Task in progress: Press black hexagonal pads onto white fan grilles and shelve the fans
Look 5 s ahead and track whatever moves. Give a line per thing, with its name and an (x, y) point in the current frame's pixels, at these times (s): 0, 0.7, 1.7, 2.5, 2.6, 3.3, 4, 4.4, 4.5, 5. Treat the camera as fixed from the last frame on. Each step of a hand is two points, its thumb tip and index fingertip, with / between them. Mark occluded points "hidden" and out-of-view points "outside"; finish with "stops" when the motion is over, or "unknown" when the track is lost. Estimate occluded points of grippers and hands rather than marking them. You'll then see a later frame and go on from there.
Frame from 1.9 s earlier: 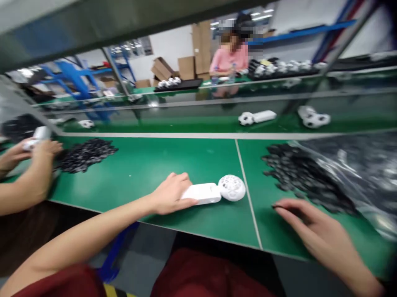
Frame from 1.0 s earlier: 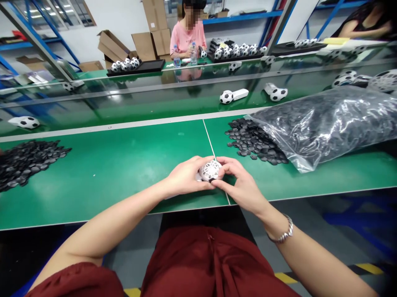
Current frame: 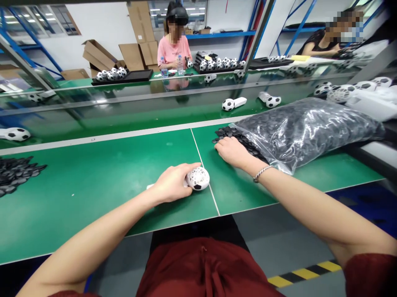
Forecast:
white handheld fan: (191, 180) (187, 181) (188, 180) (186, 178) (186, 179) (189, 178) (190, 178) (190, 178) (191, 178) (190, 172)
black hexagonal pad: (216, 144) (201, 190) (200, 189) (195, 192) (194, 194) hidden hidden hidden hidden hidden
black hexagonal pad: hidden hidden hidden (228, 161) (228, 162) (210, 189) (204, 192) (200, 194) (200, 193) (196, 190)
left hand: (189, 188)/(202, 166) (207, 197)/(203, 173) (203, 193)/(204, 173) (199, 198)/(200, 174) (198, 199)/(201, 175) (196, 200)/(203, 176) (201, 203)/(203, 179) (201, 199)/(203, 180) (201, 199)/(202, 180) (196, 194)/(202, 181)
right hand: (219, 150)/(217, 152) (204, 188)/(203, 191) (200, 189)/(202, 177) (230, 163)/(225, 161) (230, 165)/(226, 162) (213, 189)/(209, 190) (206, 193)/(207, 192) (200, 193)/(203, 192) (200, 193)/(203, 192) (198, 187)/(203, 187)

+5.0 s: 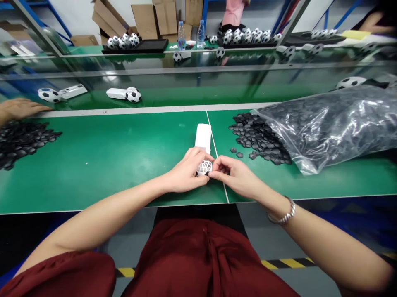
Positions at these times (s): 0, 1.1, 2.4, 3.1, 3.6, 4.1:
white handheld fan: (203, 155) (203, 168) (203, 166) (201, 163) (201, 158) (200, 157)
black hexagonal pad: hidden (233, 150) (199, 179) stops
left hand: (207, 178)/(215, 166) (199, 187)/(204, 161) (201, 184)/(201, 163) (199, 183)/(202, 165) stops
right hand: (210, 172)/(216, 173) (234, 152)/(228, 148) (204, 177)/(201, 179) (201, 174)/(204, 177) stops

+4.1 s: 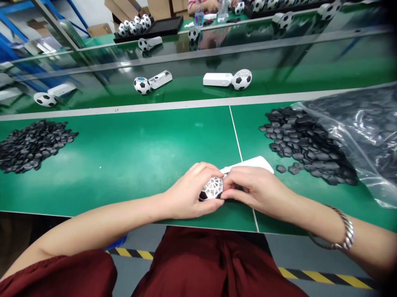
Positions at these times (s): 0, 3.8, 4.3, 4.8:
left hand: (222, 202)/(226, 179) (199, 120)/(187, 107) (215, 232)/(217, 199) (182, 201)/(181, 193)

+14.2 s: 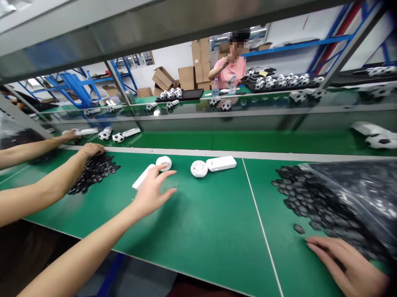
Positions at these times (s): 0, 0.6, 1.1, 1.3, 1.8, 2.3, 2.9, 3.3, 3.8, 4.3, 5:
white handheld fan: (211, 166) (263, 211) (311, 210) (307, 210) (268, 221) (271, 221) (273, 218) (264, 213) (259, 210) stops
black hexagonal pad: hidden hidden hidden hidden (314, 246) (287, 237) (280, 228) (266, 225) (252, 218) stops
black hexagonal pad: (299, 229) (299, 229) (299, 229) (299, 229) (299, 229) (299, 227) (300, 225) (300, 224) (295, 236) (285, 233) (271, 231)
left hand: (173, 187)/(176, 173) (242, 238)/(257, 204) (273, 209)/(312, 201) (293, 208)/(316, 207) (271, 226)/(272, 202) (279, 243)/(282, 203) (280, 233)/(280, 204) (256, 216)/(278, 206) (246, 210)/(274, 206) (278, 245)/(273, 206) (277, 239)/(276, 212)
right hand: (315, 249)/(309, 241) (332, 257)/(313, 244) (324, 250)/(309, 241) (328, 252)/(316, 248) (327, 249)/(317, 246) (293, 238)/(288, 237) (286, 232)/(296, 226) (304, 229)/(298, 223) (298, 239)/(295, 236) (283, 240)/(272, 236) (275, 230)/(279, 222)

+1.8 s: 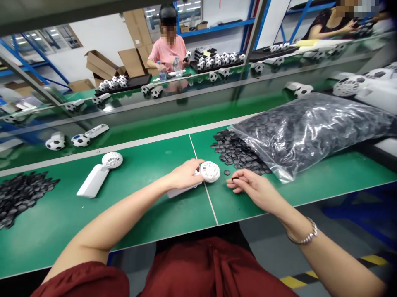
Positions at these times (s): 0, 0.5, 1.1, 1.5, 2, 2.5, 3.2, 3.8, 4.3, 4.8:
white handheld fan: (202, 177) (204, 176) (204, 173) (199, 172) (196, 171) (195, 171) (195, 171) (194, 170) (191, 167) (191, 168)
black hexagonal pad: (229, 181) (213, 182) (211, 178) (205, 180) (195, 179) (196, 179) (195, 178) hidden hidden hidden
black hexagonal pad: (227, 172) (227, 172) (227, 171) (227, 171) (220, 179) (214, 180) (206, 182) (201, 185) hidden hidden
black hexagonal pad: hidden hidden hidden hidden hidden hidden hidden (223, 159) (221, 169) (213, 173)
left hand: (205, 179)/(207, 162) (212, 188)/(212, 160) (211, 181)/(212, 161) (197, 177)/(211, 163) (190, 175)/(208, 164) (210, 190)/(208, 164) (209, 186)/(208, 168) (203, 192)/(209, 169) (194, 186)/(204, 170) (197, 186)/(203, 170)
right hand: (233, 179)/(232, 180) (216, 181)/(215, 181) (214, 179)/(221, 172) (228, 173)/(226, 170) (221, 180)/(219, 180) (208, 184)/(202, 186) (206, 181)/(208, 174) (227, 159)/(227, 158) (222, 170)/(221, 168) (214, 174)/(212, 172)

